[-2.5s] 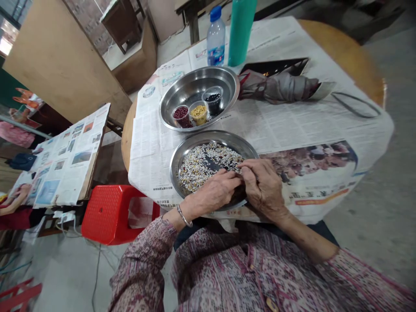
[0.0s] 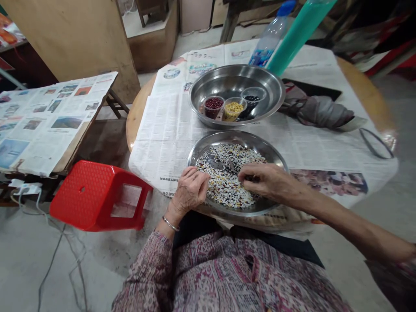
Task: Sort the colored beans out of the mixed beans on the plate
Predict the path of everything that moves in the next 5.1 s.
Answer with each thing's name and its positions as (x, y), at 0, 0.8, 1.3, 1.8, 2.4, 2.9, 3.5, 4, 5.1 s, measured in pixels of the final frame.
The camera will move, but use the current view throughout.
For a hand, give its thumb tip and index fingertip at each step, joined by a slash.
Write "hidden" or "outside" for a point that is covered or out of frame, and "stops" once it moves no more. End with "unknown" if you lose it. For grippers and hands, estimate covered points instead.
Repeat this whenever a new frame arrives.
left hand: (208, 179)/(210, 184) (207, 178)/(210, 183) (208, 177)/(210, 182) (206, 178)/(211, 177) (206, 177)/(210, 178) (202, 176)/(209, 173) (202, 176)/(209, 173) (203, 177)/(210, 174) (198, 176)/(205, 170)
right hand: (243, 179)/(243, 184) (232, 165)/(224, 162) (240, 172)/(237, 175) (238, 162)/(229, 162) (225, 180)/(217, 183) (229, 162)/(223, 162) (234, 174)/(229, 176) (239, 201)/(241, 209) (240, 170)/(234, 171)

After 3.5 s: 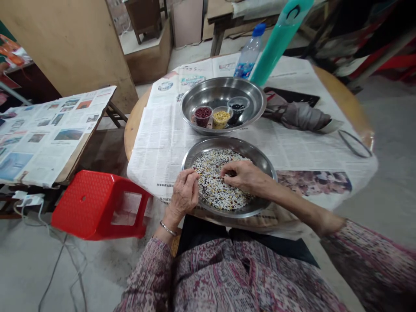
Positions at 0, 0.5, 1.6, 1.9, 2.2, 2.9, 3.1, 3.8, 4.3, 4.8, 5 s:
right hand: (226, 178)/(222, 180) (232, 204)/(234, 211) (232, 174)/(227, 175) (230, 176)/(223, 170) (217, 180)/(210, 181) (212, 173)/(212, 168) (212, 179)/(208, 181) (216, 169)/(212, 166) (212, 183)/(202, 184) (206, 158)/(206, 149) (196, 177)/(195, 173)

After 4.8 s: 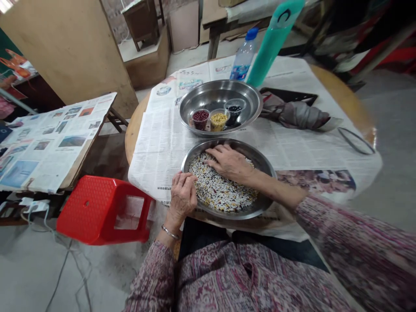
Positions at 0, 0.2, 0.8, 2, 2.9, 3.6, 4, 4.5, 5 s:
right hand: (206, 160)/(206, 152) (197, 179)/(195, 176) (231, 205)/(228, 215) (230, 175)/(221, 175) (212, 179)/(209, 178) (228, 184)/(225, 184) (213, 188)/(210, 193) (211, 171)/(209, 176) (213, 199)/(204, 199)

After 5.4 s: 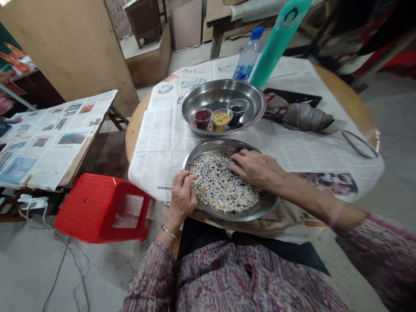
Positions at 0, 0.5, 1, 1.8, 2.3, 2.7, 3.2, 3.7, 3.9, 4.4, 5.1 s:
left hand: (190, 184)/(198, 179) (189, 184)/(198, 178) (190, 185)/(198, 180) (189, 184)/(198, 181) (189, 184)/(198, 182) (189, 184)/(198, 183) (190, 185)/(198, 182) (189, 185)/(196, 175) (188, 186)/(196, 175) (211, 193)/(211, 177) (217, 190)/(223, 181)
right hand: (229, 165)/(231, 163) (199, 178)/(195, 179) (225, 184)/(224, 189) (213, 171)/(210, 169) (217, 197)/(214, 204) (231, 187)/(227, 187) (211, 184)/(207, 189) (210, 166)/(206, 165) (227, 172)/(222, 171) (238, 187)/(232, 173) (230, 189)/(222, 188)

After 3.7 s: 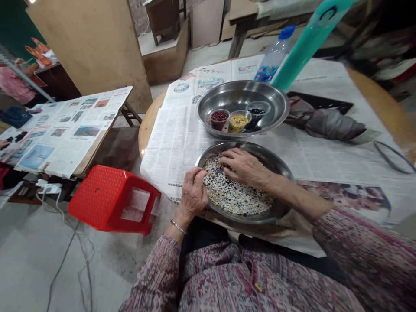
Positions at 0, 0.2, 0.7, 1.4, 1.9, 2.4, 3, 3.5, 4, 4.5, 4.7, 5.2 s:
mixed beans: (237, 185) (236, 183) (235, 178) (239, 176) (235, 179) (238, 179) (235, 177) (237, 179) (235, 181) (234, 179) (237, 181) (233, 182)
left hand: (201, 184)/(210, 174) (200, 184)/(210, 175) (223, 193)/(226, 178) (230, 191)/(237, 183) (236, 207)/(242, 212) (244, 185)/(245, 175) (250, 204)/(253, 206) (234, 173)/(241, 169) (261, 176)/(252, 155) (248, 190)/(249, 191) (224, 183)/(229, 184) (216, 187)/(222, 188)
right hand: (224, 167)/(220, 165) (242, 174)/(236, 173) (252, 190)/(247, 176) (244, 191)/(235, 190) (260, 189)/(249, 189) (270, 185)/(253, 176) (270, 185)/(259, 173) (274, 188)/(261, 172) (281, 185)/(273, 170) (280, 186)/(269, 178) (276, 185)/(267, 177) (243, 183)/(239, 174)

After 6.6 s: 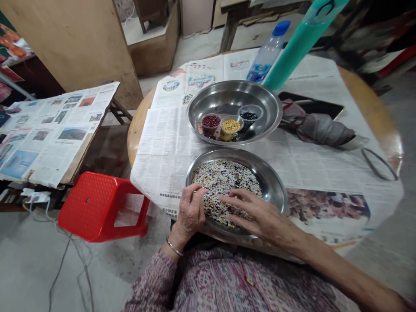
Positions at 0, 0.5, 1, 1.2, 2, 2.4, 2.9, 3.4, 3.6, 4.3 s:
right hand: (228, 213)/(218, 202) (243, 186)/(237, 183) (249, 211)/(249, 217) (250, 218)/(256, 229) (203, 193)/(196, 191) (237, 212)/(229, 213) (225, 183)/(216, 178) (227, 201)/(228, 209) (236, 211)/(230, 217) (222, 199)/(218, 204)

